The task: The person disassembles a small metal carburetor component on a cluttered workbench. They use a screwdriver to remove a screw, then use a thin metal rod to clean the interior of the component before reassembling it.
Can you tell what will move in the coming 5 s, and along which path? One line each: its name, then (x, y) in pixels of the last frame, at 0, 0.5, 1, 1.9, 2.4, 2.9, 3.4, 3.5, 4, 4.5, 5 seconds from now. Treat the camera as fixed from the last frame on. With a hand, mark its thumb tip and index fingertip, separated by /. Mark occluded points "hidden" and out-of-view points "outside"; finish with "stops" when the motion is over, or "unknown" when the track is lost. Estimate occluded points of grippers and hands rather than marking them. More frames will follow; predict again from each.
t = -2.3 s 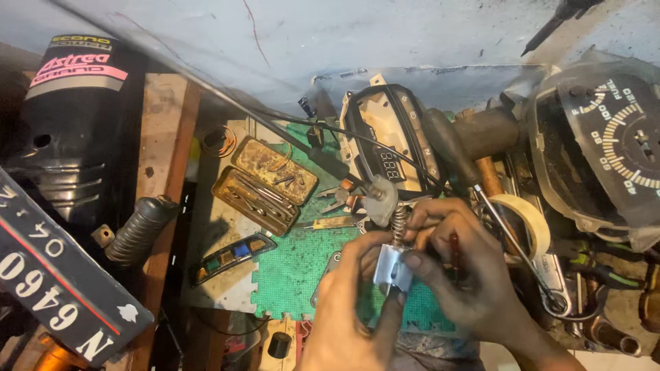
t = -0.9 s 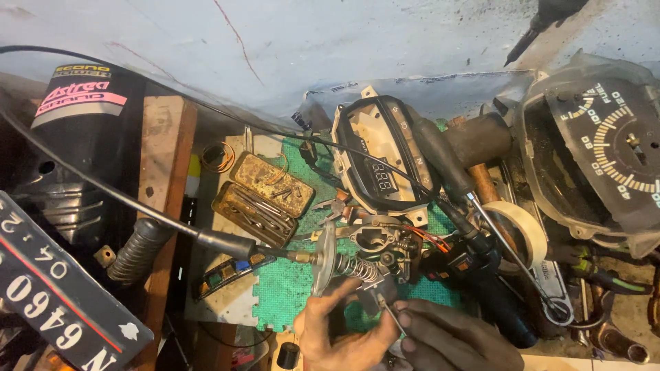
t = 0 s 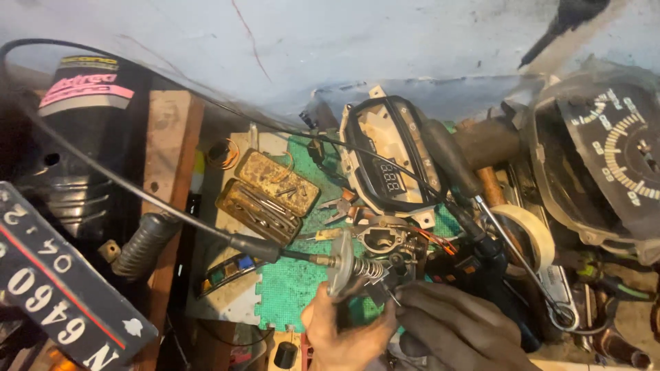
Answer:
carburetor slide assembly with spring, cap and cable: (363, 269) (358, 256) (365, 267) (366, 266) (365, 275) (358, 328) (366, 326) (368, 304) (394, 288) (397, 283) (378, 278)
small red screwdriver: hidden hidden hidden hidden hidden (472, 325) (432, 274) (426, 267) (449, 276) hidden hidden
left hand: (389, 300)/(345, 271) (386, 296)/(353, 264) (388, 308)/(356, 263) (385, 305)/(357, 276) (382, 328)/(365, 276) (372, 333)/(367, 291) unknown
right hand: (408, 345)/(406, 307) (437, 354)/(443, 317) (425, 350)/(420, 319) (402, 344)/(405, 317) (437, 261)/(418, 250) (439, 325)/(436, 312) (405, 311)/(403, 297) (403, 287)/(398, 280) (420, 287)/(422, 280) (427, 298)/(423, 278) (392, 310)/(388, 276)

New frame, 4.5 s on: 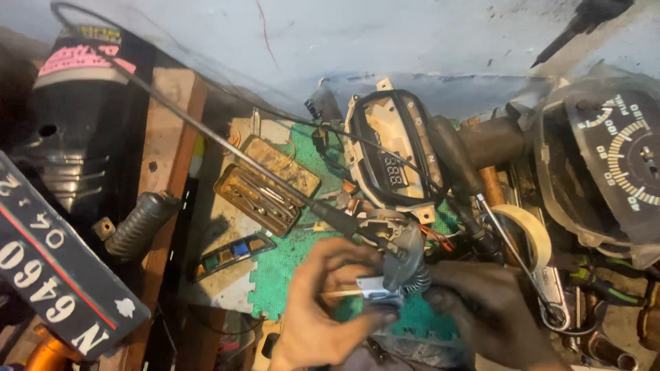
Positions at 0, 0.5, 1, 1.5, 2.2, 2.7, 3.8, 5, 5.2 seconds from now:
carburetor slide assembly with spring, cap and cable: (402, 276) (383, 270) (393, 268) (400, 269) (371, 264) (422, 254) (422, 278) (430, 305) (399, 301)
left hand: (384, 315)/(367, 252) (318, 248)/(349, 245) (329, 244)/(359, 228) (339, 251)/(368, 251) (313, 255)/(337, 245) (437, 295)/(398, 280) (382, 226)/(385, 224) (391, 278)/(378, 255) (359, 273)/(342, 254)
right hand: (430, 293)/(427, 273) (394, 303)/(391, 270) (394, 306)/(395, 268) (399, 305)/(407, 278) (409, 304)/(412, 277) (438, 247)/(473, 249) (444, 297)/(469, 292) (395, 314)/(439, 301) (375, 316)/(404, 289)

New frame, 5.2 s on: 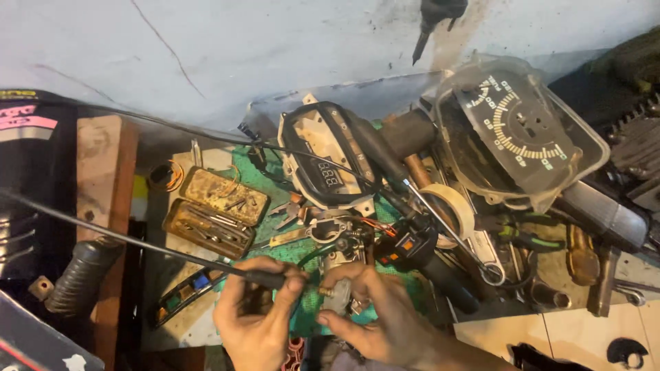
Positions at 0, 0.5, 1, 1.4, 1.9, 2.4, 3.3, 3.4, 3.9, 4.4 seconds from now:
carburetor slide assembly with spring, cap and cable: (340, 299) (362, 293) (340, 294) (321, 278) (324, 274) (294, 271) (296, 275) (301, 272) (324, 280) (308, 279)
left hand: (300, 283)/(280, 268) (333, 285)/(325, 273) (300, 257)/(310, 257) (244, 252)/(270, 247) (247, 249)/(277, 241) (234, 249)/(266, 245) (228, 254)/(267, 250) (235, 252)/(273, 249) (253, 251)/(292, 247) (221, 248)/(260, 246)
right hand: (323, 319)/(343, 287) (347, 321)/(379, 288) (338, 320)/(369, 294) (368, 305)/(389, 289) (377, 292)/(401, 293) (367, 309)/(371, 295) (359, 313)/(363, 291) (353, 321)/(369, 284) (356, 312)/(356, 262) (353, 306)/(343, 268)

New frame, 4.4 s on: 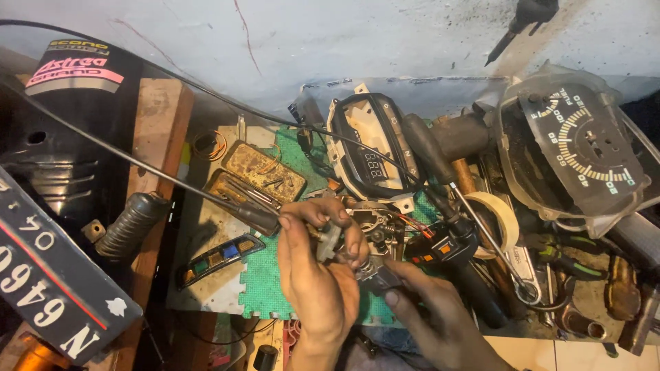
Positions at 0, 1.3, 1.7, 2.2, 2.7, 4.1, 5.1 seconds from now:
carburetor slide assembly with spring, cap and cable: (356, 263) (374, 267) (377, 268) (376, 271) (380, 270) (403, 274) (409, 268)
left hand: (283, 217)/(319, 221) (317, 222)/(353, 235) (329, 226)/(363, 242) (322, 230)/(365, 243) (327, 232)/(367, 211) (344, 236)/(348, 232) (351, 243)/(348, 236)
right hand: (391, 298)/(385, 259) (385, 299)/(390, 246) (382, 295)/(388, 243) (378, 292)/(378, 250) (379, 289)/(389, 244) (377, 285)/(388, 249) (378, 286)/(387, 239)

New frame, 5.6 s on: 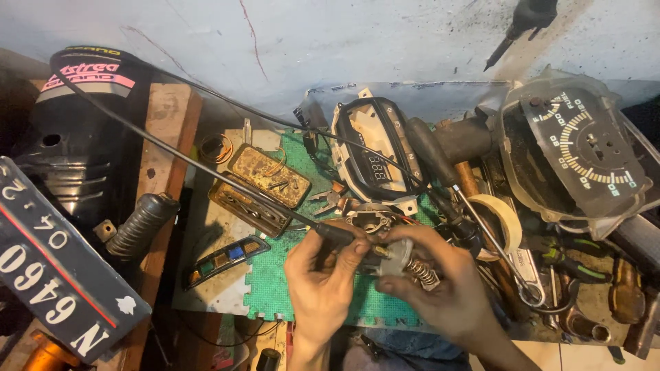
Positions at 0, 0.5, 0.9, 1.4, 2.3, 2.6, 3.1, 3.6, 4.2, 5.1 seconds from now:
carburetor slide assembly with spring, cap and cable: (412, 267) (378, 257) (377, 257) (378, 249) (375, 247) (386, 271) (383, 266) (355, 295) (401, 291) (400, 282)
black throttle grip with switch housing: (457, 241) (457, 241) (457, 241) (457, 241) (461, 259) (461, 267) (483, 256) (481, 269) (452, 274) (454, 263)
left hand: (362, 242)/(360, 238) (333, 232)/(331, 220) (327, 227)/(329, 221) (354, 240)/(339, 219) (393, 248)/(383, 218) (417, 265)/(406, 244) (422, 260)/(406, 245) (399, 279)/(373, 263) (449, 296)/(423, 268) (449, 285)/(422, 263)
right hand: (380, 285)/(386, 238) (382, 293)/(386, 233) (388, 290)/(388, 249) (387, 285)/(397, 245) (472, 308)/(486, 277) (470, 319)/(490, 283) (503, 309)/(520, 277) (509, 324)/(516, 290) (467, 337)/(476, 298) (475, 329)/(478, 285)

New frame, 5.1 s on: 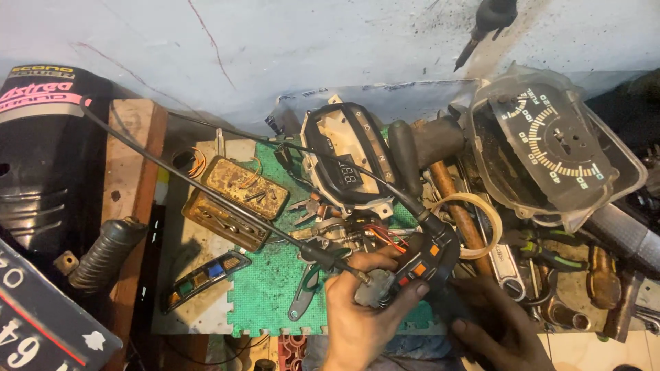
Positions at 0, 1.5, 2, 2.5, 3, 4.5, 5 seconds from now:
carburetor slide assembly with spring, cap and cable: (376, 289) (355, 277) (343, 259) (323, 267) (347, 269) (408, 264) (408, 280)
black throttle grip with switch housing: (431, 263) (431, 233) (424, 244) (421, 250) (420, 249) hidden hidden
left hand: (424, 287)/(397, 267) (314, 268)/(351, 239) (303, 245)/(332, 221) (278, 255)/(298, 233) (311, 266)/(327, 228) (345, 265)/(352, 240) (341, 278)/(353, 250)
right hand: (458, 326)/(458, 282) (449, 286)/(461, 253) (435, 281)/(454, 253) (431, 283)/(453, 254) (422, 311)/(428, 284) (381, 285)/(379, 236) (386, 279)/(392, 258)

